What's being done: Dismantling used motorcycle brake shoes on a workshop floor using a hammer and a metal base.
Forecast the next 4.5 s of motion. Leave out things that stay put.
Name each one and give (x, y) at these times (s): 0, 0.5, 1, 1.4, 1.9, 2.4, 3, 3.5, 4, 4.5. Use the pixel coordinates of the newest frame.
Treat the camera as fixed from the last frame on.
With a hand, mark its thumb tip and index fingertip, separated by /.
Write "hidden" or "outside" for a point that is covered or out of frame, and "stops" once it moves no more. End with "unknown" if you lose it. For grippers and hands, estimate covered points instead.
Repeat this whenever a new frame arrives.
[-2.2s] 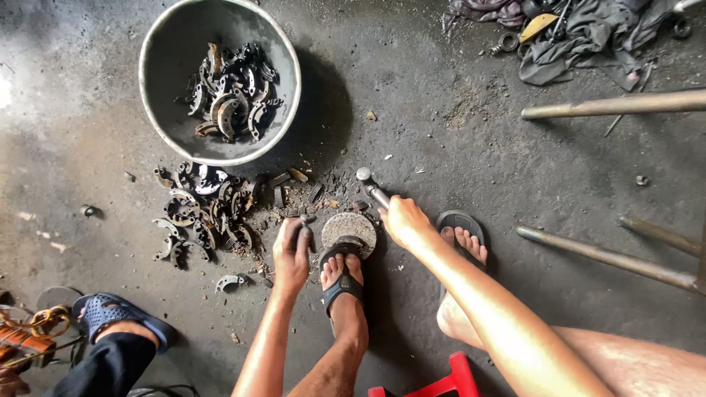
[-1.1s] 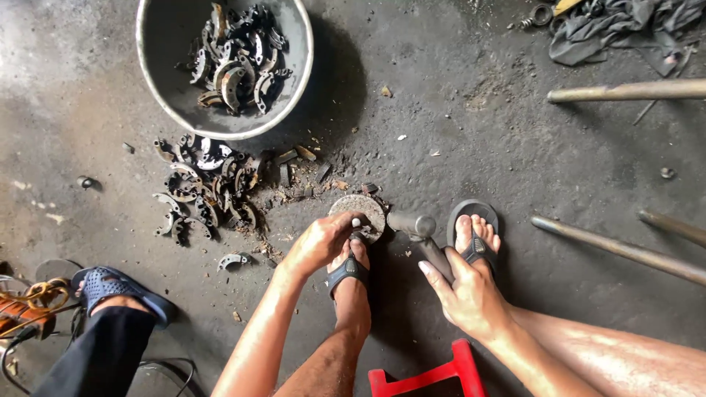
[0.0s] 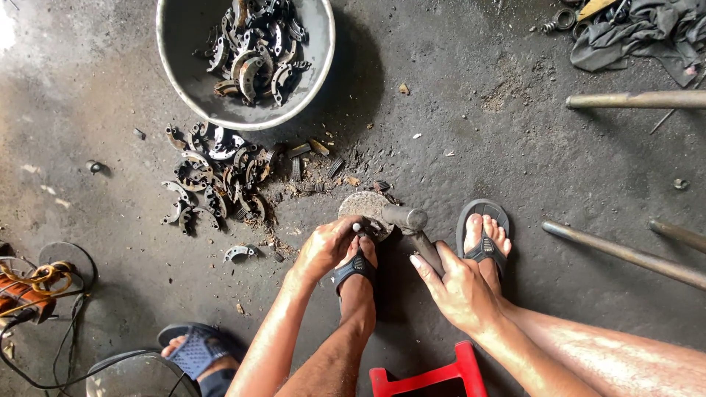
metal hammer: (420, 239) (398, 236) (380, 237) (378, 241) (386, 220) (372, 232) (377, 220) (385, 223) stops
small steel chisel: (356, 229) (356, 226) (349, 226) (349, 225) (349, 223) (346, 222) (344, 222) (347, 221) (357, 224) (357, 224)
left hand: (356, 241)/(361, 218) (354, 235)/(360, 212) (352, 236)/(351, 227) (354, 231)/(354, 225) (351, 235)/(353, 212) (353, 233)/(353, 221) (346, 227)/(350, 214) (350, 235)/(352, 213) stops
right hand: (418, 261)/(433, 262) (402, 259)/(416, 251) (390, 260)/(402, 237) (378, 259)/(393, 242) (387, 249)/(408, 242) (378, 260)/(394, 237) (380, 248)/(400, 237) (391, 256)/(410, 245) (396, 260)/(409, 247) (396, 262)/(412, 251)

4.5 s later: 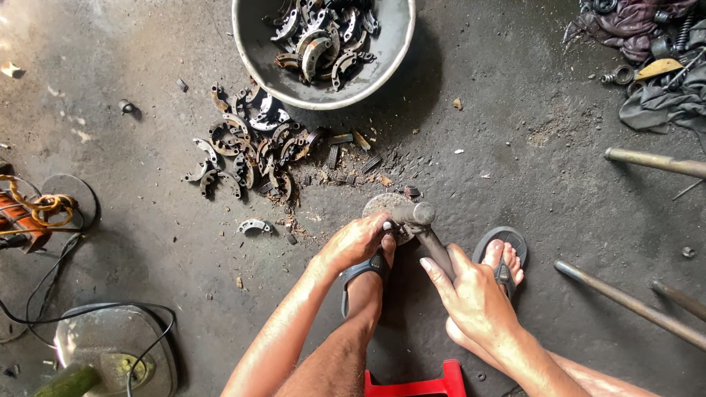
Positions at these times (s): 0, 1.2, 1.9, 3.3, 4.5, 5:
metal hammer: (427, 235) (430, 239) (436, 234) (438, 242) (410, 223) (451, 228)
small steel chisel: (386, 227) (384, 224) (377, 219) (326, 214) (314, 215) (361, 224)
left hand: (381, 235)/(387, 220) (381, 232)/(392, 216) (382, 226)/(389, 217) (335, 212)/(335, 204) (320, 214)/(319, 205) (371, 226)/(372, 212)
right hand: (433, 272)/(446, 264) (454, 288)/(436, 263) (435, 264)/(453, 265) (423, 255)/(434, 249) (406, 242)/(418, 244) (440, 244)/(450, 253)

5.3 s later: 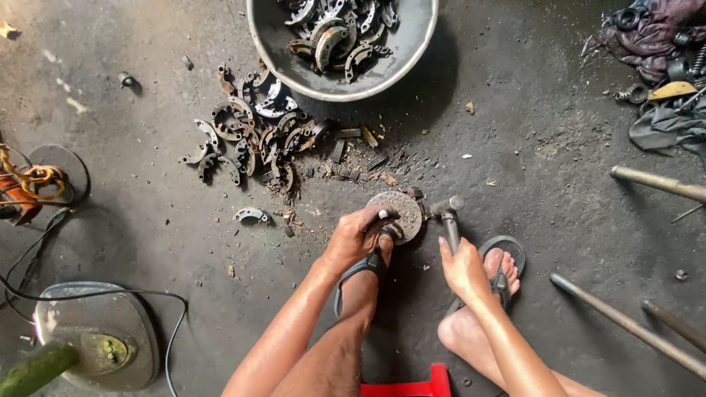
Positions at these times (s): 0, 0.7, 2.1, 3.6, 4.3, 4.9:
metal hammer: (450, 224) (446, 224) (448, 218) (440, 210) (436, 243) (436, 239)
small steel chisel: (378, 219) (390, 220) (388, 219) (377, 223) (396, 228) (396, 226)
left hand: (382, 224)/(390, 211) (391, 229)/(397, 216) (386, 228)/(394, 214) (377, 230)/(384, 212) (387, 243)/(401, 221) (387, 239)/(397, 226)
right hand: (441, 238)/(451, 249) (438, 238)/(451, 250) (442, 237)/(457, 248) (434, 239)/(449, 244) (434, 274)/(449, 275) (434, 271)/(450, 272)

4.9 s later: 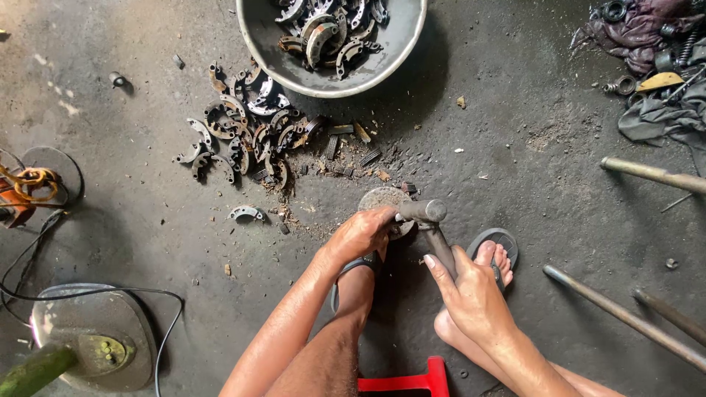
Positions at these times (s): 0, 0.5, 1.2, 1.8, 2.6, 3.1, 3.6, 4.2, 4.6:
metal hammer: (434, 233) (436, 225) (452, 206) (431, 228) (463, 221) (438, 224) (422, 216) (433, 199) (457, 197)
small steel chisel: (394, 221) (394, 218) (400, 214) (399, 216) (393, 209) (399, 211) (394, 211) stops
left hand: (385, 233)/(395, 220) (386, 229)/(403, 213) (385, 229)/(404, 210) (393, 228)/(408, 216) (386, 221)/(396, 211) (388, 223)/(395, 211) (389, 222)/(400, 207) (393, 210)/(399, 195) (392, 212)/(399, 198)
right hand: (432, 264)/(448, 265) (436, 256)/(451, 262) (445, 233)/(461, 247) (429, 254)/(441, 264) (453, 251)/(467, 256) (433, 253)/(445, 258) (424, 241)/(439, 251) (427, 223)/(440, 232) (435, 221)/(444, 231)

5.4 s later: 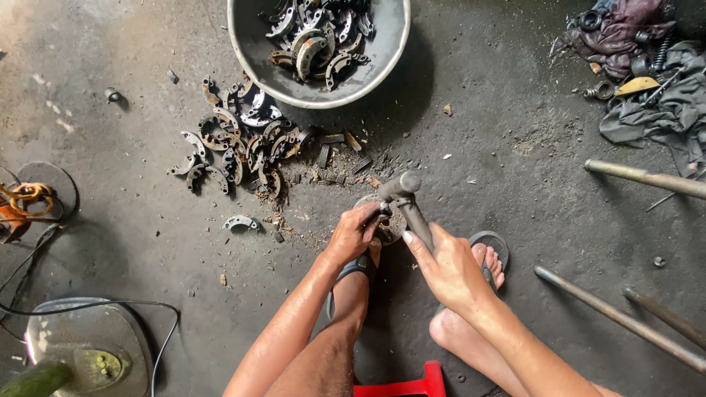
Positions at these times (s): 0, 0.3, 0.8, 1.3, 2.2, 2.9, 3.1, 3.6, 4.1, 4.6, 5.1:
metal hammer: (410, 211) (404, 210) (424, 209) (422, 211) (419, 222) (419, 219) (409, 193) (405, 222) (429, 228) (446, 254) (450, 250)
small steel chisel: (377, 213) (376, 217) (373, 217) (385, 213) (382, 217) (376, 215) (380, 215) (378, 220) (363, 215) (400, 231) (402, 231)
left hand: (379, 220)/(383, 204) (378, 223)/(385, 210) (376, 221)/(378, 210) (387, 222)/(390, 208) (384, 224)/(392, 212) (382, 222)/(384, 209) (384, 223)/(385, 211) (383, 223)/(387, 215) (374, 218)/(379, 208) (395, 239)/(407, 226) (395, 242)/(406, 226)
right hand: (408, 236)/(421, 242) (408, 235)/(428, 245) (419, 234)/(436, 247) (420, 237)/(434, 240) (418, 247)/(438, 260) (415, 244)/(428, 256) (407, 220)/(428, 234) (408, 245)/(425, 251) (423, 255)/(435, 265) (437, 277)/(445, 293) (439, 273)/(447, 293)

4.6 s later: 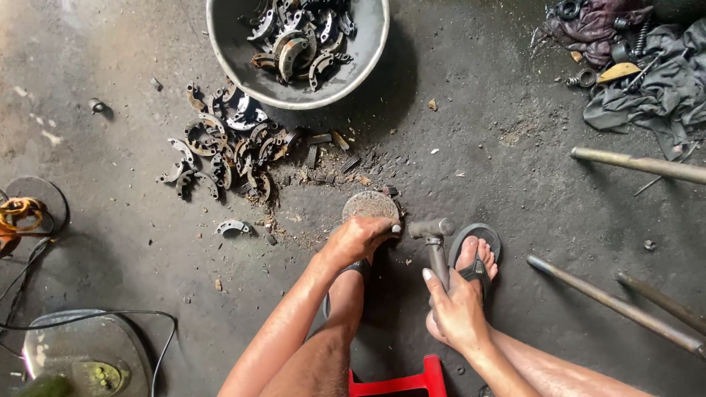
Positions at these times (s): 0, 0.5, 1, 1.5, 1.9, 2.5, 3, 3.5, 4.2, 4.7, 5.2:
metal hammer: (436, 250) (439, 246) (437, 251) (431, 254) (443, 251) (460, 235) (453, 225) (451, 224) (450, 225) (447, 225) (456, 225)
small steel chisel: (389, 230) (392, 230) (399, 232) (393, 234) (399, 234) (354, 199) (349, 221) (352, 231) (343, 233) (342, 223) (275, 186)
worn curved brake shoe: (375, 231) (375, 231) (375, 231) (375, 231) (375, 231) (375, 231) (375, 231) (371, 237) (366, 241) (353, 231) (280, 183)
left hand: (385, 239)/(396, 225) (385, 242)/(396, 225) (396, 240)/(401, 232) (390, 242)/(400, 229) (396, 244)/(400, 236) (363, 204)/(365, 197) (356, 227)/(355, 213) (362, 239)/(358, 225) (363, 243)/(352, 225) (361, 233)/(349, 222) (295, 185)/(283, 175)
right hand: (427, 274)/(437, 290) (428, 270)/(438, 290) (429, 276)/(439, 276) (426, 279)/(435, 286) (436, 277)/(444, 274) (452, 257)/(468, 243) (448, 241)/(465, 255) (446, 238)/(463, 250) (447, 239)/(468, 247) (443, 239)/(463, 253) (452, 238)/(475, 248)

